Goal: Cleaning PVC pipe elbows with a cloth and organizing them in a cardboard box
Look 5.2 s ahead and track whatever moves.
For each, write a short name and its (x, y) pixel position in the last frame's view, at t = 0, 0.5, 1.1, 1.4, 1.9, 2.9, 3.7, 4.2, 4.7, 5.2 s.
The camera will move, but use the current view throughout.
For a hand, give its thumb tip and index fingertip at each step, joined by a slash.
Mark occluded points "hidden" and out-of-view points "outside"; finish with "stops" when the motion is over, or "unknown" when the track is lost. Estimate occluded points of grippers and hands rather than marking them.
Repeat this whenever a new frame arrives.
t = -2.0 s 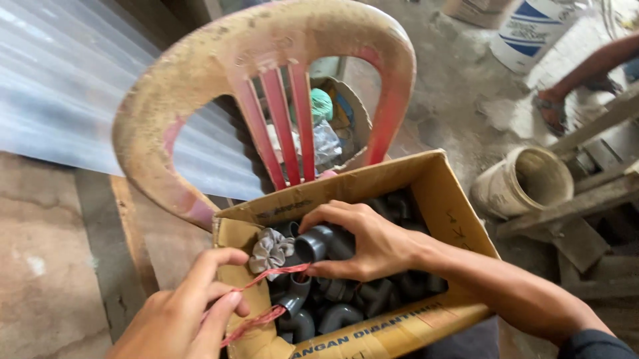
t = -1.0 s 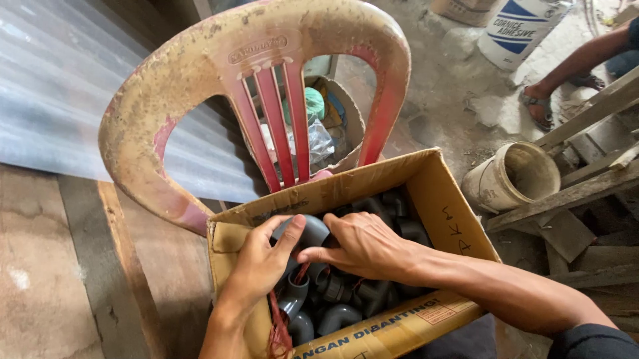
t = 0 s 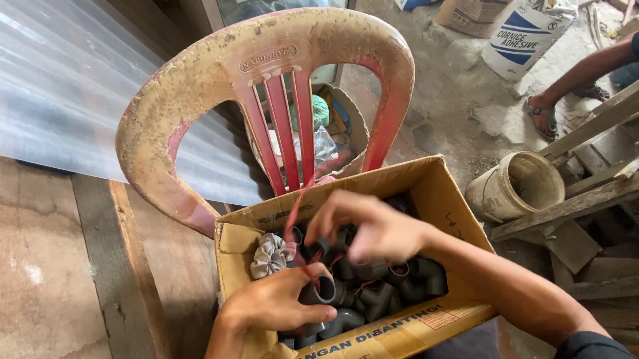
red plastic string: hidden (299, 239) (332, 233) (317, 215) (289, 244) (308, 301) (295, 288) stops
crumpled light grey cloth: (271, 255) (271, 255) (271, 255) (271, 255) (271, 255) (291, 261) (295, 275) (299, 273) (282, 239) (271, 240)
grey PVC elbow: (316, 288) (313, 300) (325, 298) hidden hidden hidden hidden hidden hidden hidden
grey PVC elbow: hidden hidden hidden hidden hidden hidden hidden (329, 275) (326, 240) (301, 223)
left hand: (333, 312)/(325, 299) (325, 331)/(328, 308) (339, 336)/(347, 287) (360, 299)/(370, 308) (347, 299)/(356, 291) (300, 276)/(281, 256) (287, 287)/(286, 274) (317, 301)/(307, 286) (281, 223)/(291, 248) (270, 228)/(270, 222)
right hand: (345, 257)/(330, 236) (336, 319)/(338, 279) (403, 282)/(409, 277) (361, 265)/(378, 265) (333, 264)/(320, 257) (337, 266)/(349, 240) (316, 291)/(325, 264) (325, 313)/(310, 281) (308, 259)/(298, 240) (295, 253)/(289, 226)

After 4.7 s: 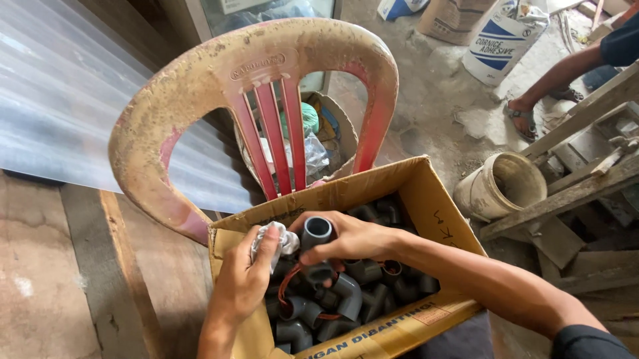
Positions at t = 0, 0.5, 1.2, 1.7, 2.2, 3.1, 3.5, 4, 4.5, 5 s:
crumpled light grey cloth: (275, 241) (263, 244) (269, 256) (279, 255) (280, 259) (292, 266) (274, 247) (272, 247) (271, 245) (294, 262)
grey PVC elbow: (318, 242) (292, 226) (297, 231) (298, 225) (299, 227) (291, 246) (306, 263) (312, 256) (303, 270) (317, 275)
left hand: (273, 227)/(283, 252) (263, 232)/(262, 227) (284, 249)/(283, 246) (296, 253)/(298, 242) (296, 251)/(296, 246) (315, 269)/(309, 266) (285, 241)/(277, 242) (291, 251)/(291, 237) (290, 246)/(289, 239) (315, 265)/(319, 250)
right hand: (301, 261)/(290, 243) (287, 255)/(281, 229) (289, 252)/(295, 236) (288, 238)/(307, 237) (287, 247)/(310, 238) (294, 233)/(306, 268) (306, 239)/(287, 268) (299, 238)/(290, 246) (287, 255)/(280, 255) (297, 237)/(292, 263)

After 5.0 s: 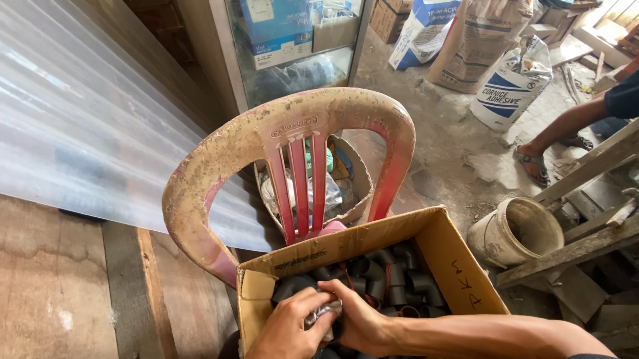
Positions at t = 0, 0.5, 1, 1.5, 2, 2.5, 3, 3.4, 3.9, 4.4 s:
crumpled light grey cloth: (321, 313) (317, 322) (295, 288) (293, 293) (311, 281) (308, 324) (303, 305) (310, 304) (295, 298) (317, 313)
grey PVC elbow: (336, 324) (331, 298) (325, 285) (320, 291) (335, 297) (334, 318) (333, 306) (351, 301) (344, 279) (338, 289)
left hand: (336, 313)/(339, 297) (324, 324)/(318, 325) (293, 286)/(293, 270) (305, 293)/(300, 269) (308, 298)/(318, 279) (317, 321)/(309, 326) (314, 301)/(312, 295) (316, 296)/(306, 309) (305, 284)/(301, 287) (317, 303)/(322, 289)
right hand: (318, 283)/(313, 310) (327, 270)/(318, 284) (327, 281)/(308, 270) (325, 306)/(298, 276) (327, 281)/(342, 292) (326, 320)/(321, 307) (333, 320)/(323, 297) (350, 302)/(341, 303) (359, 295)/(347, 266) (347, 290)/(328, 270)

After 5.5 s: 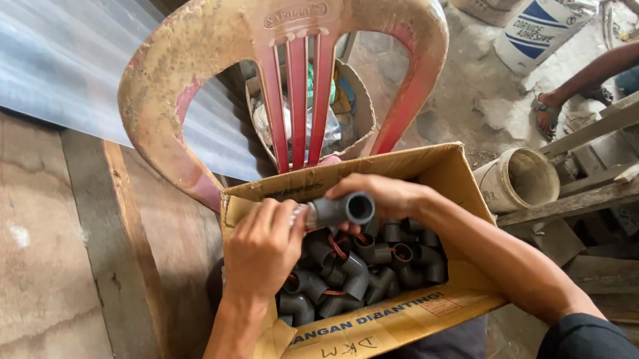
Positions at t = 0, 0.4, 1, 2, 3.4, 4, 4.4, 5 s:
red plastic string: (336, 247) (336, 247) (321, 232) (314, 209) (316, 218) (312, 243) (374, 248) (359, 219)
crumpled light grey cloth: (302, 215) hidden hidden (286, 287) stops
grey PVC elbow: (344, 209) (359, 195) (345, 211) (341, 217) (345, 228) (329, 222) (308, 207) (297, 231)
left hand: (306, 209)/(291, 212) (315, 250)/(311, 234) (318, 255)/(316, 254) (285, 222)/(301, 213) (300, 227)/(309, 210) (305, 223)/(304, 209) (298, 212)/(299, 234) (303, 244)/(307, 211)
right hand: (329, 191)/(333, 216) (342, 176)/(344, 202) (360, 217)/(323, 214) (351, 231)/(334, 204) (355, 245)/(334, 221) (336, 243)/(316, 216) (322, 242)/(333, 247) (356, 263)/(336, 276)

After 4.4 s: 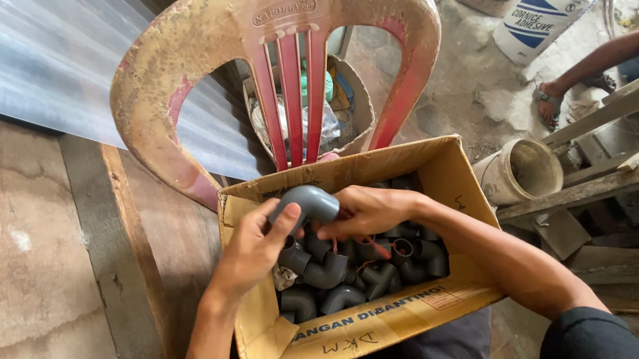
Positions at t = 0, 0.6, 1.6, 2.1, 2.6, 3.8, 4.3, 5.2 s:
red plastic string: (371, 243) (351, 213) (353, 205) (334, 208) (334, 208) (334, 208) (334, 208) hidden
crumpled light grey cloth: (284, 277) (284, 277) hidden hidden hidden hidden (311, 283) (332, 219)
grey PVC elbow: (306, 203) (296, 228) (312, 218) (312, 218) (312, 218) (312, 218) hidden hidden
grey PVC elbow: (327, 272) (327, 272) (327, 272) (327, 272) (327, 272) (335, 278) (338, 229) (368, 231)
left hand: (295, 208)/(297, 231) (302, 241)/(306, 207) (288, 246)/(288, 207) (276, 252)/(285, 245) (279, 256)/(285, 249) (290, 290)/(290, 284) (326, 280)/(316, 268) (330, 238)/(335, 228)
right hand: (321, 238)/(332, 243) (351, 257)/(332, 271) (369, 254)/(384, 236) (319, 253)/(337, 238) (322, 276)/(336, 256) (365, 292)/(340, 266) (336, 228)/(325, 236) (364, 242)/(334, 204)

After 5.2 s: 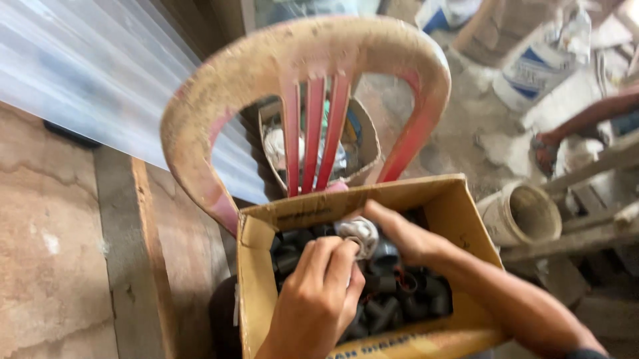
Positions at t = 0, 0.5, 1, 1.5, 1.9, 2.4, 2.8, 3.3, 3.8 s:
crumpled light grey cloth: (357, 237) (352, 248) (349, 259) (351, 250) (350, 252) (339, 248) (359, 265) (358, 259) (343, 253)
grey PVC elbow: (381, 253) (377, 254) (364, 242) (330, 244) (335, 223) (353, 257) (346, 232) (334, 230) (331, 226)
left hand: (349, 256)/(355, 247) (355, 266)/(342, 266) (347, 266)/(337, 265) (363, 259)/(353, 250) (359, 255)/(345, 254) (345, 248)/(343, 238) (365, 260)/(362, 249) (364, 252)/(357, 247) (352, 249)/(349, 236)
right hand: (377, 263)/(348, 226) (354, 221)/(366, 240) (351, 212)/(363, 242) (346, 248)/(337, 243) (336, 220)/(338, 230) (338, 221)/(315, 220) (345, 217)/(320, 225) (345, 223)/(328, 224) (334, 215)/(336, 227)

